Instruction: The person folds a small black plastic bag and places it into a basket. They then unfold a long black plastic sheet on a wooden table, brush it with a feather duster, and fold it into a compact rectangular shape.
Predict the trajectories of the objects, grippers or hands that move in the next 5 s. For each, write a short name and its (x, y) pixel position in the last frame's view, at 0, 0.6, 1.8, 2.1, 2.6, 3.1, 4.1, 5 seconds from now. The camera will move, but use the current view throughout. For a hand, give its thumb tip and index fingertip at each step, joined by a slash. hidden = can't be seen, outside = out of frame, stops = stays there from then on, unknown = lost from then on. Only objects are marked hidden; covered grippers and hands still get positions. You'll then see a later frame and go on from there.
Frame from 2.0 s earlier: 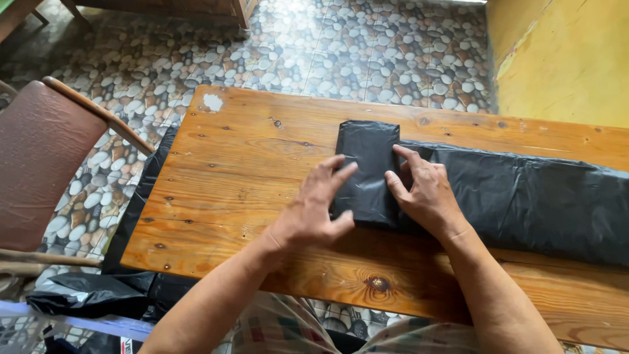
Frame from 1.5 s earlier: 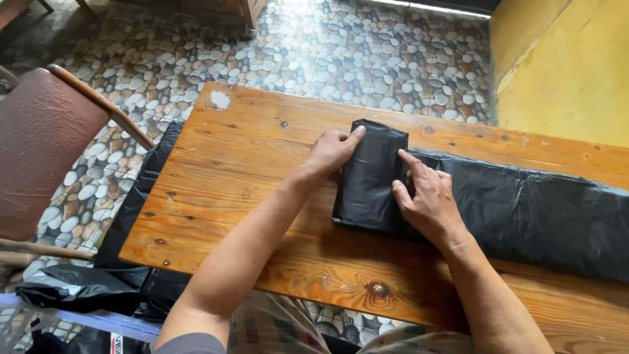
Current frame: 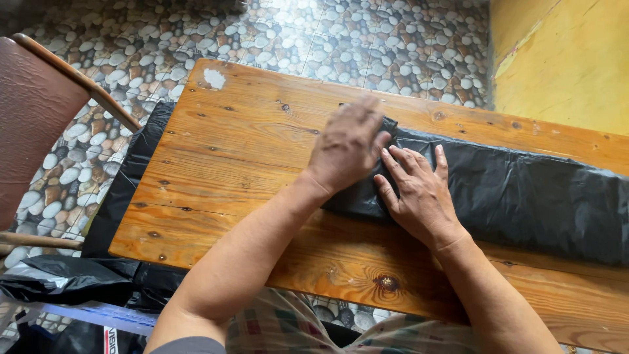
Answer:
long black plastic sheet: (484, 192) (487, 192) (489, 193) (489, 193) (492, 192) (489, 191) (482, 192) (498, 190)
left hand: (389, 134)/(381, 109) (390, 155)/(383, 131) (394, 150)/(382, 129) (387, 145)/(376, 121) (383, 149)/(373, 121) (384, 150)/(374, 121) (408, 187)/(395, 148) (409, 185)/(399, 145)
right hand: (374, 179)/(382, 153) (384, 178)/(392, 148) (366, 193)/(386, 155) (368, 193)/(386, 154) (416, 172)/(426, 145) (430, 163)/(445, 139) (526, 161)/(537, 146) (477, 167)/(485, 135)

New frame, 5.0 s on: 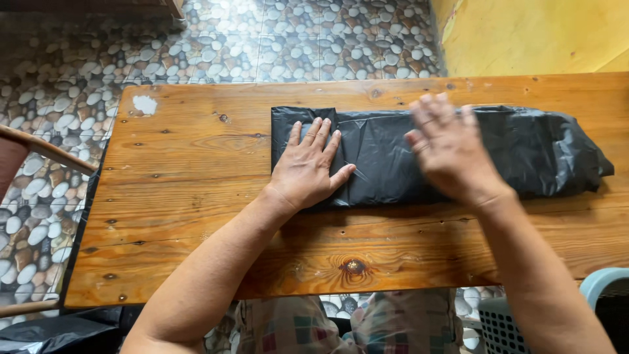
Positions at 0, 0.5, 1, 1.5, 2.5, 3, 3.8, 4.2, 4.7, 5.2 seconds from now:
long black plastic sheet: (435, 155) (427, 156) (430, 158) (435, 158) (452, 157) (458, 156) (462, 158) (458, 161) (479, 160) (478, 163)
left hand: (354, 169)/(338, 132) (354, 170)/(337, 136) (354, 170)/(338, 136) (355, 169)/(338, 135) (311, 173)/(268, 144) (305, 174)/(274, 167) (307, 179)/(286, 164) (326, 173)/(291, 152) (369, 198)/(371, 149) (354, 190)/(373, 149)
right hand: (412, 138)/(414, 106) (382, 161)/(386, 131) (419, 146)/(428, 122) (402, 152)/(409, 128) (399, 148)/(401, 128) (400, 150)/(402, 129) (344, 193)/(338, 162) (347, 195)/(333, 167) (371, 183)/(369, 162) (417, 142)/(403, 130)

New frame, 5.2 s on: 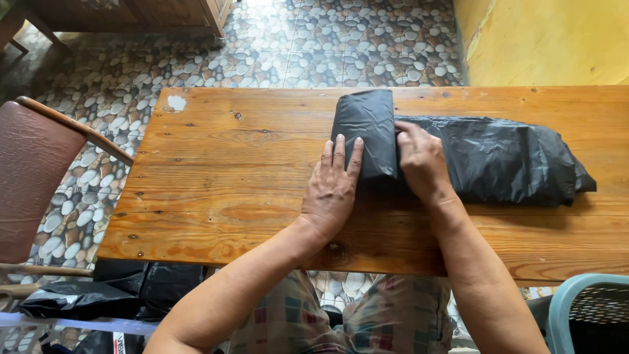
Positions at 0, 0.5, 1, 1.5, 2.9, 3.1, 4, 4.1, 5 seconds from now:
long black plastic sheet: (457, 157) (452, 154) (449, 153) (444, 154) (418, 157) (419, 160) (413, 158) stops
left hand: (343, 180)/(360, 142) (362, 156)/(359, 127) (369, 149)/(363, 126) (348, 125)/(324, 116) (373, 157)/(365, 131) (369, 157)/(365, 136) (386, 166)/(385, 138) stops
right hand: (403, 137)/(392, 127) (382, 151)/(379, 123) (381, 156)/(376, 131) (383, 154)/(375, 128) (367, 156)/(369, 129) (383, 142)/(385, 116) (504, 107)/(476, 105) (520, 110)/(485, 107) (557, 133)/(515, 118)

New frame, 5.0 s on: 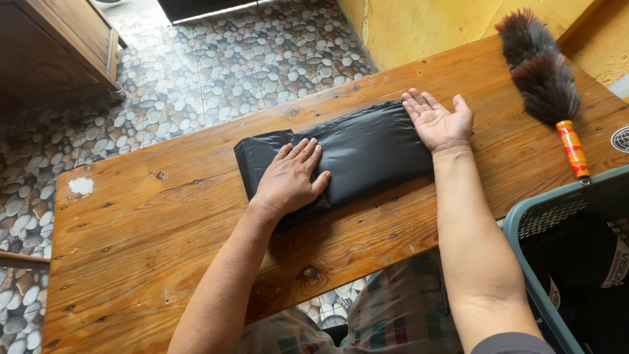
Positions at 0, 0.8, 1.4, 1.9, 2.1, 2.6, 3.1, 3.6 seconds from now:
long black plastic sheet: (352, 158) (343, 159) (345, 161) (341, 160) (343, 160) (349, 157) (355, 146) (357, 148)
right hand: (459, 96)/(423, 92) (503, 100)/(486, 88) (457, 176)/(443, 176) (444, 166)/(436, 171) (430, 163)/(429, 167) (398, 158)/(414, 161) (392, 163)/(409, 145) (389, 148)/(410, 137)

